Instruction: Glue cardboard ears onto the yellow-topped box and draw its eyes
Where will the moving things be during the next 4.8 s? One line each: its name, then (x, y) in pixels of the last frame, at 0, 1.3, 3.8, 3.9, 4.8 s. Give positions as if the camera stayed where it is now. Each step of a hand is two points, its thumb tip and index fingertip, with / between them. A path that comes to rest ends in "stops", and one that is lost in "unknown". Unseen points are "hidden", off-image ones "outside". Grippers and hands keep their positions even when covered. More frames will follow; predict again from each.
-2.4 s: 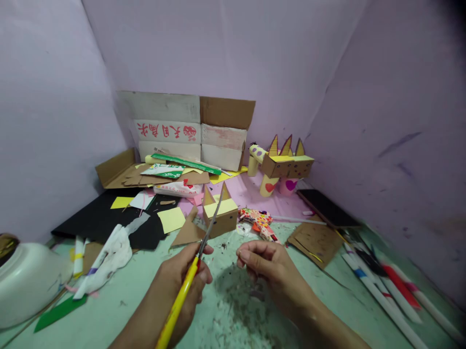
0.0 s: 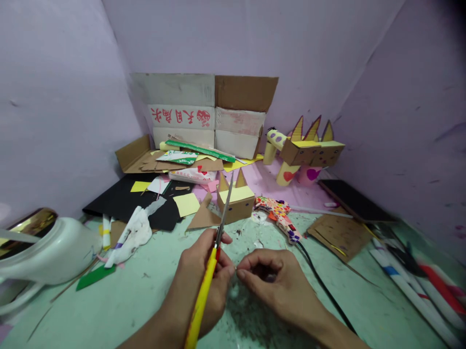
scissors with red and yellow handles: (216, 247) (218, 250) hidden hidden (213, 259)
right hand: (238, 272)/(235, 279) (239, 273)/(240, 280) (266, 251)/(264, 252) (264, 248)/(265, 251) (275, 220)/(275, 225)

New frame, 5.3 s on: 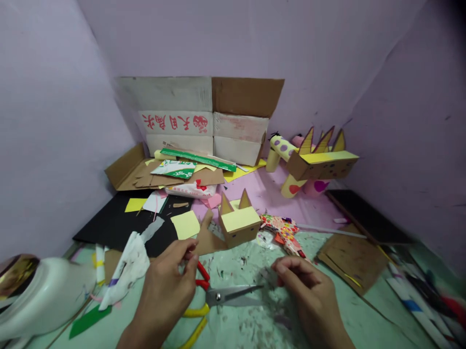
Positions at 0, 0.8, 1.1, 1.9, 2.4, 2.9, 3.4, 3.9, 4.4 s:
left hand: (195, 254)/(199, 244) (216, 260)/(224, 263) (248, 271)/(251, 269) (233, 266)/(228, 254) (235, 247)/(211, 211) (233, 244)/(208, 208) (238, 237)/(216, 205) stops
right hand: (276, 264)/(275, 271) (278, 266)/(278, 272) (258, 284)/(261, 294) (272, 280)/(268, 284) (290, 242)/(305, 220) (299, 253)/(296, 235) (263, 219)/(261, 226) (251, 217)/(253, 222) (249, 221)/(254, 219)

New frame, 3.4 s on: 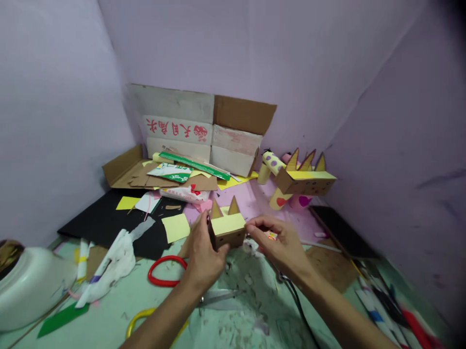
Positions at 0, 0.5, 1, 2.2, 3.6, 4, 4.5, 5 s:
left hand: (225, 243)/(207, 210) (223, 244)/(206, 211) (224, 244)/(207, 212) (211, 239)/(205, 210) (221, 230)/(209, 201) (221, 232)/(209, 200) (199, 226)/(193, 209) (195, 240)/(200, 240)
right hand: (248, 225)/(246, 232) (238, 223)/(240, 228) (237, 227)/(241, 225) (247, 231)/(244, 230) (276, 218)/(284, 262) (292, 242)/(314, 278) (306, 243)/(326, 275) (297, 249)/(301, 271)

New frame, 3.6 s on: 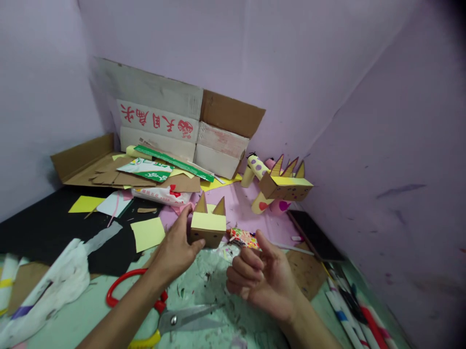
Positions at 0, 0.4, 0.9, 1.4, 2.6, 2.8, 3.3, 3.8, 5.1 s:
yellow-topped cardboard box with two ears: (208, 228) (209, 228) (209, 228) (209, 228) (209, 228) (209, 228) (208, 227) (209, 227) (185, 215)
left hand: (201, 237)/(190, 205) (201, 240)/(189, 204) (176, 235)/(171, 214) (171, 251)/(176, 251) (189, 246)/(185, 210) (196, 246)/(189, 210) (202, 242)/(188, 204) (203, 242)/(200, 202) (190, 229)/(164, 197)
right hand: (261, 227)/(267, 276) (277, 254)/(295, 289) (288, 253)/(305, 285) (280, 260)/(283, 284) (296, 252)/(291, 262) (302, 250)/(299, 261) (288, 250)/(283, 262) (273, 261)/(266, 278) (273, 255)/(261, 263)

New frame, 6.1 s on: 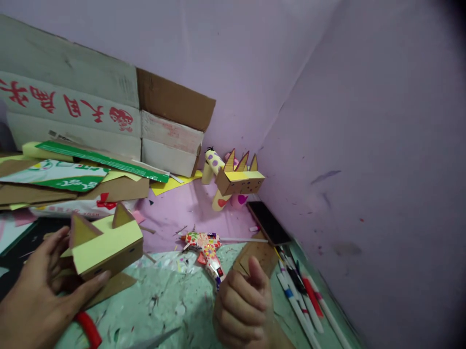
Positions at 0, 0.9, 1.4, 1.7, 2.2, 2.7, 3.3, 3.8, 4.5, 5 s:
scissors with red and yellow handles: (109, 339) (109, 339) (109, 339) (109, 339) (109, 339) (109, 339) (109, 339) (109, 339) outside outside
right hand: (251, 249)/(244, 305) (191, 309)/(185, 297) (170, 329)/(173, 319) (166, 337)/(168, 327) outside/(163, 336) outside/(152, 346) (132, 309)/(125, 313) (133, 315)/(135, 319) (124, 323)/(128, 325) (140, 341)/(154, 342)

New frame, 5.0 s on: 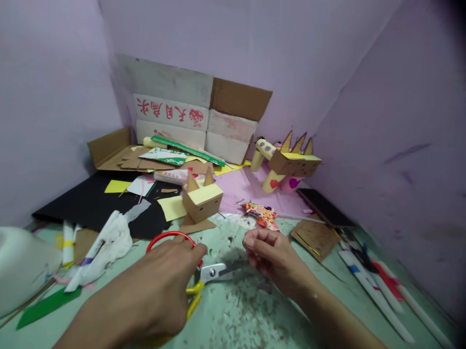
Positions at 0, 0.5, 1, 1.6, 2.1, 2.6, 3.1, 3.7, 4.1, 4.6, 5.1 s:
scissors with red and yellow handles: (205, 274) (184, 231) (233, 258) (218, 255) (220, 261) (224, 266) (208, 248) (223, 253) (232, 256) (218, 249) (191, 229)
left hand: (172, 293)/(203, 268) (188, 233)/(209, 222) (221, 272)/(262, 267) (236, 266)/(242, 239) (223, 281)/(237, 243) (202, 291)/(228, 243) (240, 264)/(227, 244) (248, 282)/(246, 265) (252, 310)/(264, 269) (242, 285)/(248, 263) (209, 250)/(211, 235)
right hand: (242, 239)/(245, 249) (277, 232)/(277, 241) (290, 232)/(288, 243) (267, 247)/(263, 247) (266, 247)/(265, 256) (267, 255)/(270, 262) (246, 271)/(250, 282) (261, 248)/(258, 258) (266, 243)/(261, 250) (275, 236)/(269, 240) (314, 215)/(314, 216)

